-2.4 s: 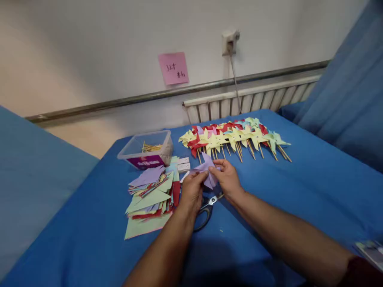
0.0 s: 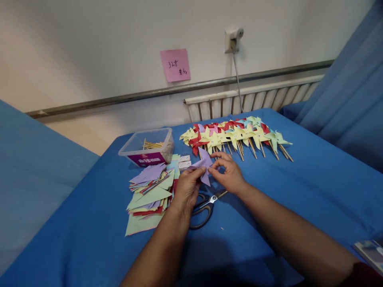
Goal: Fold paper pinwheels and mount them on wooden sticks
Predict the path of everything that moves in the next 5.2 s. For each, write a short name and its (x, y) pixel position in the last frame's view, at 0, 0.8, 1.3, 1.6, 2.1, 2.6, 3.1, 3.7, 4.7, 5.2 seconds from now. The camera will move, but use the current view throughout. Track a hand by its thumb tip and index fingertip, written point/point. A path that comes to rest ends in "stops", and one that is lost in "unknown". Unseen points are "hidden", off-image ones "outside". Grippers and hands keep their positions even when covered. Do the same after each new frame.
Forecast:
purple paper pinwheel: (204, 166) (205, 166) (205, 166) (205, 166) (203, 166) (208, 166) (208, 167) (179, 156) (185, 158) (185, 158)
left hand: (208, 168)/(205, 165) (209, 169)/(205, 168) (209, 169)/(207, 167) (209, 169)/(207, 167) (208, 168)/(207, 167) (209, 170)/(206, 171) (211, 171)/(206, 174) (181, 158)/(176, 160) (185, 160)/(181, 160) (185, 160)/(181, 162)
right hand: (210, 169)/(213, 173) (209, 170)/(213, 173) (209, 169)/(212, 173) (210, 169)/(212, 172) (208, 169)/(212, 165) (207, 168)/(210, 160) (207, 169)/(212, 162) (200, 178)/(196, 177) (195, 181)/(192, 179) (193, 180)/(191, 177)

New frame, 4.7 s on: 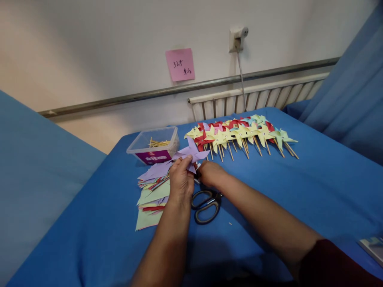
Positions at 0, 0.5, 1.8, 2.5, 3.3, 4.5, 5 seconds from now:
purple paper pinwheel: (193, 154) (193, 154) (194, 153) (197, 154) (203, 155) (203, 156) (211, 157)
left hand: (194, 156)/(189, 156) (193, 155)/(189, 157) (195, 156)/(190, 157) (197, 156)/(194, 159) (203, 157)/(199, 159) (204, 159)/(201, 161) (213, 162)/(211, 164)
right hand: (201, 177)/(198, 175) (200, 176)/(197, 174) (198, 176)/(192, 170) (217, 177)/(217, 179) (213, 173)/(212, 173) (222, 161)/(221, 162) (218, 164)/(216, 165)

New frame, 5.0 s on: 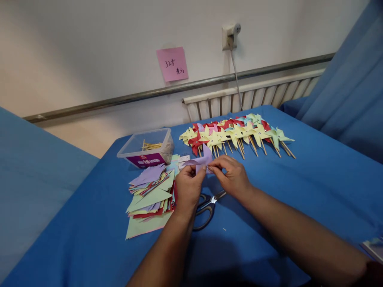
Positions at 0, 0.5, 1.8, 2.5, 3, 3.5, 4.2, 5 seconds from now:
purple paper pinwheel: (203, 161) (204, 161) (204, 162) (204, 161) (204, 162) (207, 161) (210, 162) (212, 162)
right hand: (211, 168)/(209, 170) (213, 167)/(210, 168) (212, 167)/(211, 168) (212, 167)/(211, 168) (211, 167)/(212, 169) (209, 167)/(213, 152) (209, 168)/(210, 168) (210, 168)/(211, 165)

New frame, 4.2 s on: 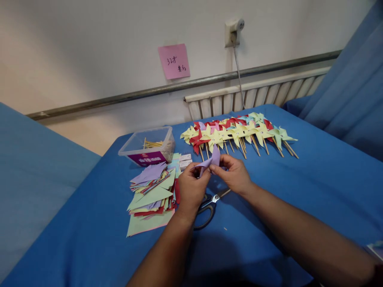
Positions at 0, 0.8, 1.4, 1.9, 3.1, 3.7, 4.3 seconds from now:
purple paper pinwheel: (211, 161) (213, 161) (213, 160) (213, 157) (206, 163) (209, 166) (212, 171)
left hand: (210, 169)/(207, 167) (212, 169)/(208, 168) (210, 167)/(207, 167) (210, 169)/(208, 162) (209, 166)/(207, 165) (212, 169)/(209, 166) (217, 173)/(214, 169)
right hand: (210, 167)/(212, 166) (212, 166)/(212, 164) (211, 167)/(211, 165) (219, 161)/(218, 164) (216, 163)/(214, 157) (211, 168)/(212, 167) (215, 162)/(222, 169)

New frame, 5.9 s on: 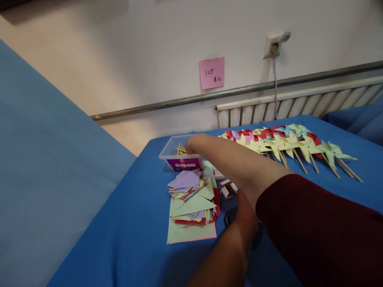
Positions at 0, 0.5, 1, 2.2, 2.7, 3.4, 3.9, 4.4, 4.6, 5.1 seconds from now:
wooden stick: hidden hidden hidden (265, 192) (274, 179) (275, 206) (270, 197) (269, 196) stops
right hand: (191, 156)/(189, 153) (193, 151)/(190, 150) (191, 143)/(182, 134) (264, 177)/(261, 177) (279, 172)/(274, 175) (268, 190)/(261, 180) (262, 182)/(259, 183) (262, 181)/(261, 185) stops

